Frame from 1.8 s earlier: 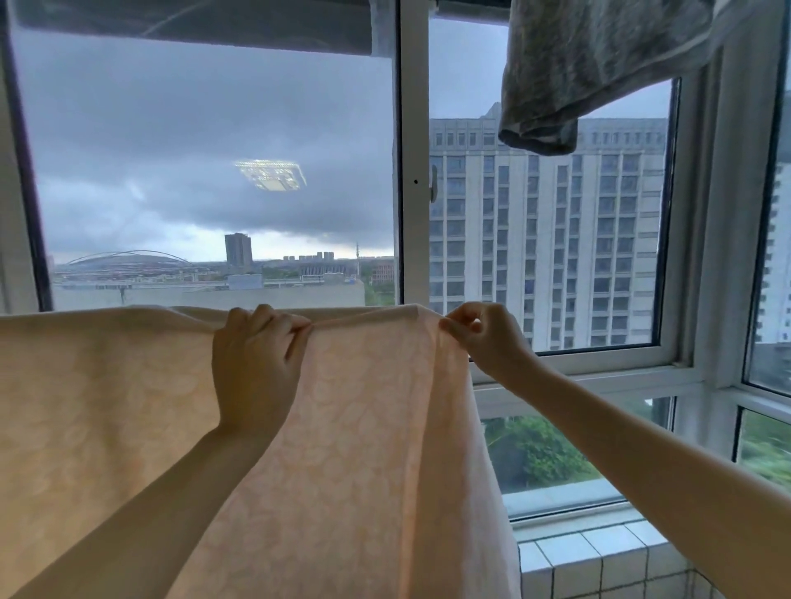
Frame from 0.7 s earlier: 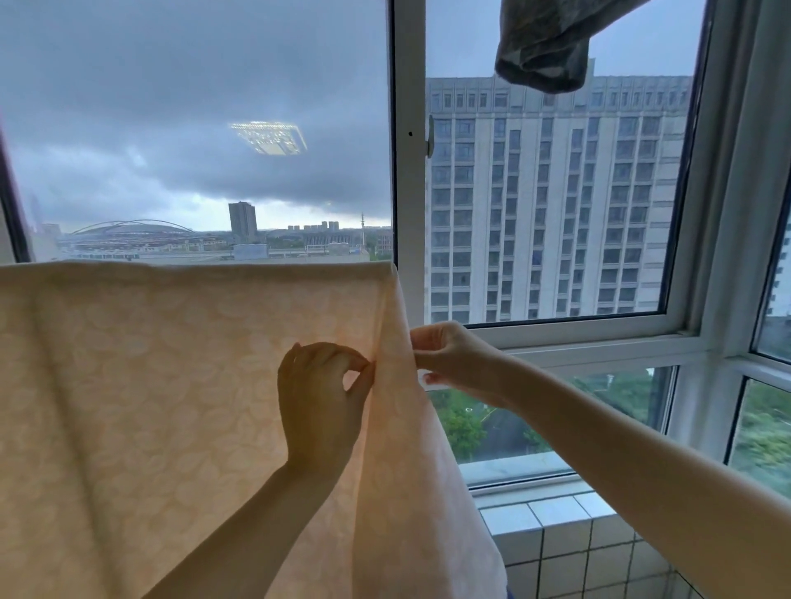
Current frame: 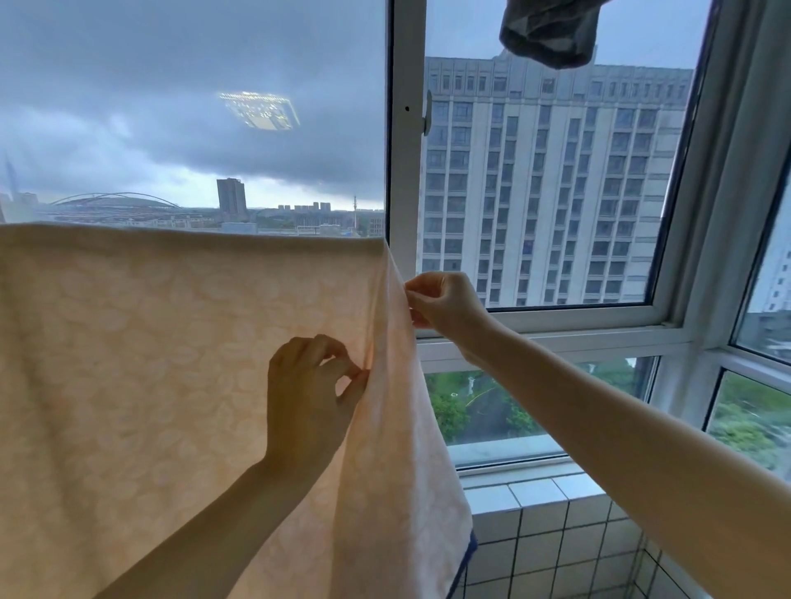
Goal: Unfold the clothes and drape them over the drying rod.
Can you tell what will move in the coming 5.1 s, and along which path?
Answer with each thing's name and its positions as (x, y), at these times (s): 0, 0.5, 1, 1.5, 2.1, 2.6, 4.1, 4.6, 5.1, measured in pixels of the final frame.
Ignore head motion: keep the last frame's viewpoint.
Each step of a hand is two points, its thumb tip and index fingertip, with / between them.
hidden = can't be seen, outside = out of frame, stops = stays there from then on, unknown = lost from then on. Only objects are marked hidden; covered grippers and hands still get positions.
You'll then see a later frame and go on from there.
peach leaf-patterned sheet: (210, 414) (176, 425) (95, 462) (27, 473) outside outside outside outside outside
left hand: (363, 374)/(353, 376) (338, 379)/(333, 372) (146, 390)/(124, 370) (73, 395)/(44, 391) (50, 431)/(45, 441) (35, 465)/(24, 474) outside outside outside
right hand: (402, 294)/(399, 297) (391, 288)/(390, 280) (293, 377)/(300, 346) (262, 408)/(350, 379) (130, 437)/(243, 397) (43, 389)/(79, 410) outside outside (38, 232)/(1, 226)

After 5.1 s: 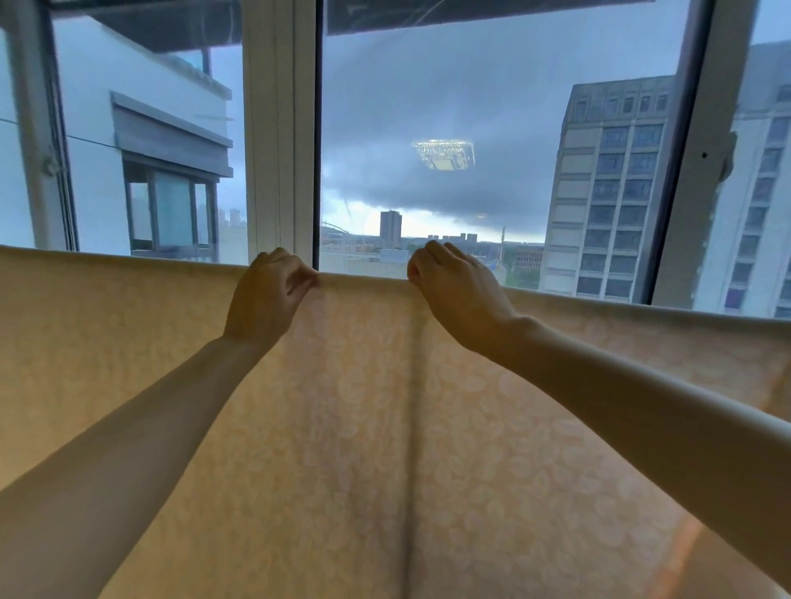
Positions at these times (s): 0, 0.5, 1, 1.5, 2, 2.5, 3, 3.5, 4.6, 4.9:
peach leaf-patterned sheet: (377, 445) (377, 428) (326, 408) (188, 379) (169, 362) (165, 358) (166, 351) (156, 347) (45, 326) (59, 319)
left hand: (313, 278)/(311, 277) (297, 264)/(303, 272) (242, 259)/(249, 261) (153, 266)/(163, 256) (139, 235)/(145, 234) (139, 250)/(140, 248) (120, 254)/(126, 249) (128, 240)/(130, 245) (42, 247)/(37, 247) (46, 225)/(45, 228)
right hand: (436, 285)/(421, 280) (407, 260)/(406, 271) (325, 272)/(329, 268) (213, 262)/(227, 261) (212, 228)/(226, 235) (192, 262)/(201, 257) (196, 243)/(207, 244) (173, 251)/(186, 259) (67, 253)/(75, 254) (79, 228)/(78, 225)

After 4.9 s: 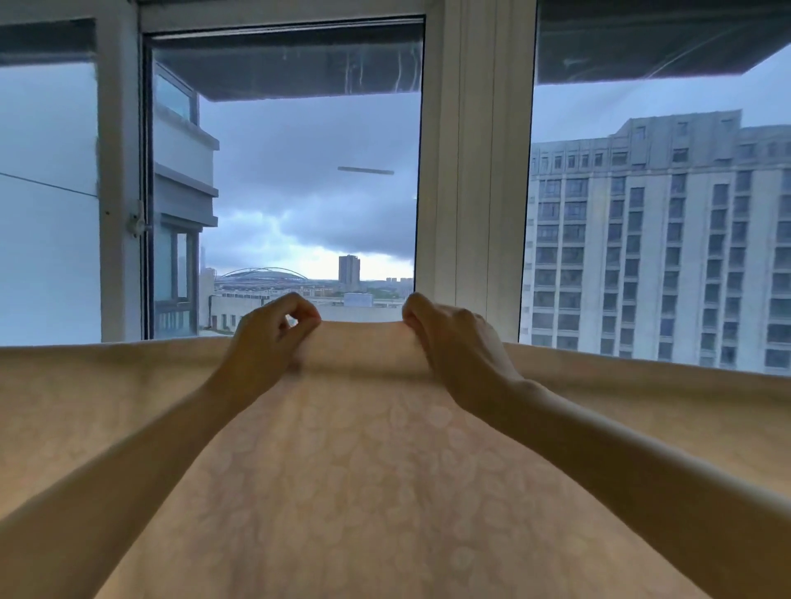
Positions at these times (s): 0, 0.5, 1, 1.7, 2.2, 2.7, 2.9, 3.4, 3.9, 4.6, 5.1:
peach leaf-patterned sheet: (389, 475) (374, 479) (353, 485) (240, 472) (164, 463) (159, 452) (167, 451) (143, 455) (87, 444) (30, 448) (31, 441)
left hand: (315, 319)/(318, 323) (263, 343)/(269, 342) (265, 346)/(267, 346) (158, 359)/(169, 346) (147, 339)/(148, 340) (80, 338)/(76, 338) (82, 323)/(84, 326) (70, 335)/(75, 337) (40, 348)/(48, 346) outside outside
right hand: (408, 326)/(412, 322) (402, 328)/(405, 334) (362, 357)/(369, 338) (220, 366)/(225, 328) (180, 348)/(175, 347) (188, 315)/(198, 322) (195, 318)/(205, 322) (124, 347)/(139, 339) (47, 350)/(85, 352) (12, 340)/(27, 346) (21, 316)/(38, 325)

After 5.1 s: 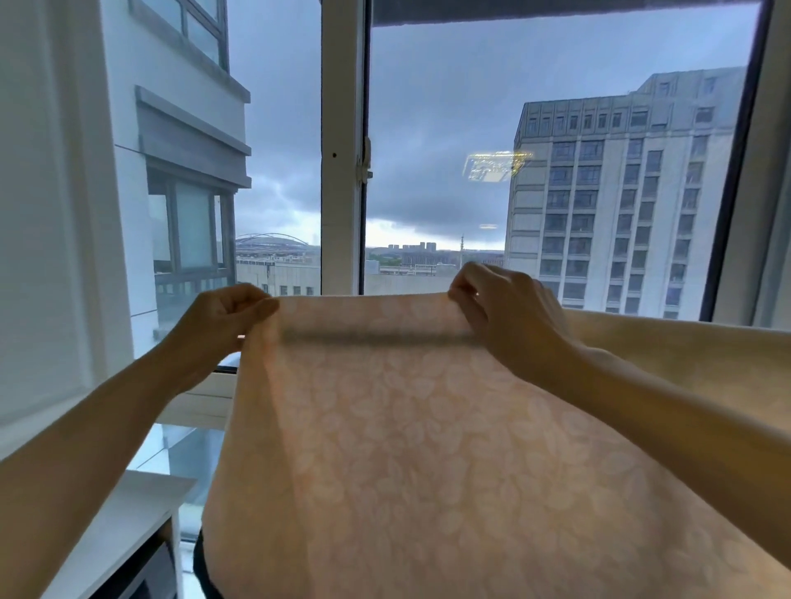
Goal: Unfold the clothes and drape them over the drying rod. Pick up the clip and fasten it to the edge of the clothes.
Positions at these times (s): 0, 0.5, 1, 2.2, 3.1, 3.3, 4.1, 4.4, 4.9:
peach leaf-patterned sheet: (476, 457) (499, 477) (484, 476) (467, 487) outside stops
left hand: (275, 300)/(280, 311) (285, 361)/(295, 366) (266, 376)/(273, 374) (255, 468)/(243, 483) outside unknown
right hand: (452, 285)/(461, 298) (410, 323)/(419, 330) (384, 326)/(390, 328) (345, 389)/(326, 358) outside outside unknown

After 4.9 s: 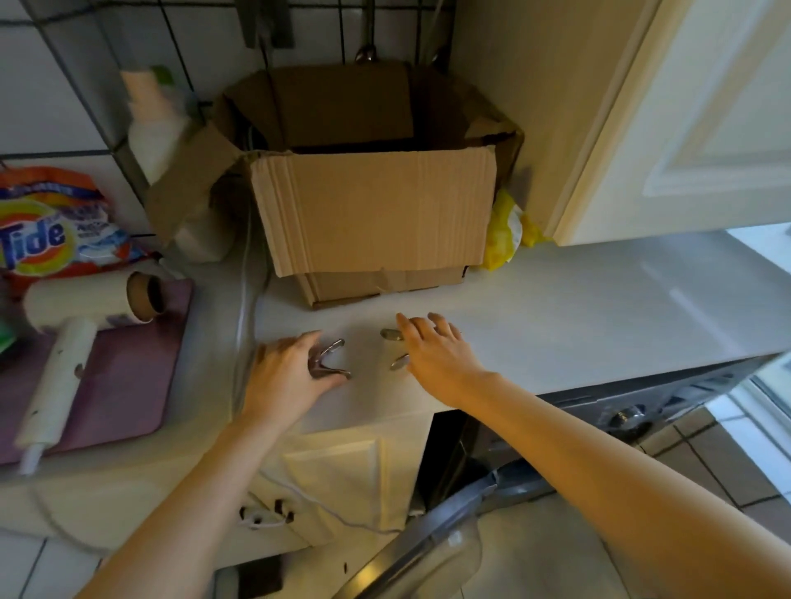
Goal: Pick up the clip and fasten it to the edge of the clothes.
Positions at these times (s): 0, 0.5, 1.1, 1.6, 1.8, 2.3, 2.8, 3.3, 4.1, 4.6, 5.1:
metal clip: (316, 359) (324, 349) (367, 377) (478, 519) (554, 588) outside outside hidden hidden hidden hidden
metal clip: (398, 346) (397, 338) (472, 372) (582, 562) outside outside hidden hidden hidden hidden hidden
left hand: (352, 376)/(321, 331) (357, 363)/(332, 324) (392, 403)/(360, 348) (491, 565)/(480, 492) outside/(566, 565) outside unknown
right hand: (412, 358)/(402, 309) (410, 352)/(391, 308) (455, 399)/(468, 342) (554, 584)/(592, 522) outside outside unknown

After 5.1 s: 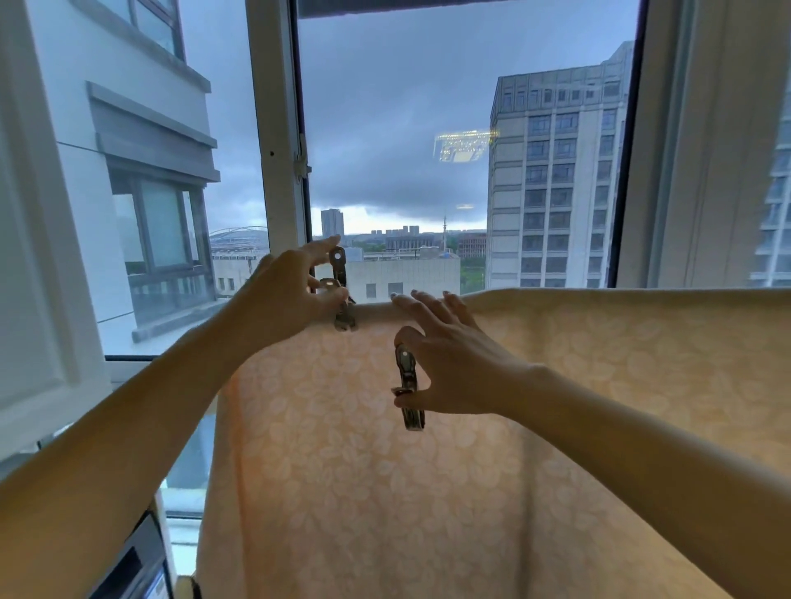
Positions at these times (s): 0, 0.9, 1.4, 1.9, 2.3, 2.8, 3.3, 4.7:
peach leaf-patterned sheet: (494, 451) (494, 451) (494, 451) (494, 451) (494, 451) (494, 451) (494, 451) outside
metal clip: (341, 289) (361, 287) (361, 287) (361, 287) (361, 287) hidden hidden hidden
metal clip: (409, 387) (530, 351) (579, 355) (711, 328) outside outside outside outside
left hand: (350, 295)/(338, 232) (481, 291)/(486, 282) (516, 282)/(531, 272) (613, 286)/(608, 283) (652, 312)/(692, 291) (703, 319)/(779, 279) outside outside
right hand: (391, 397)/(400, 342) (510, 374)/(529, 314) (560, 371)/(580, 317) (674, 351)/(688, 279) outside outside outside outside

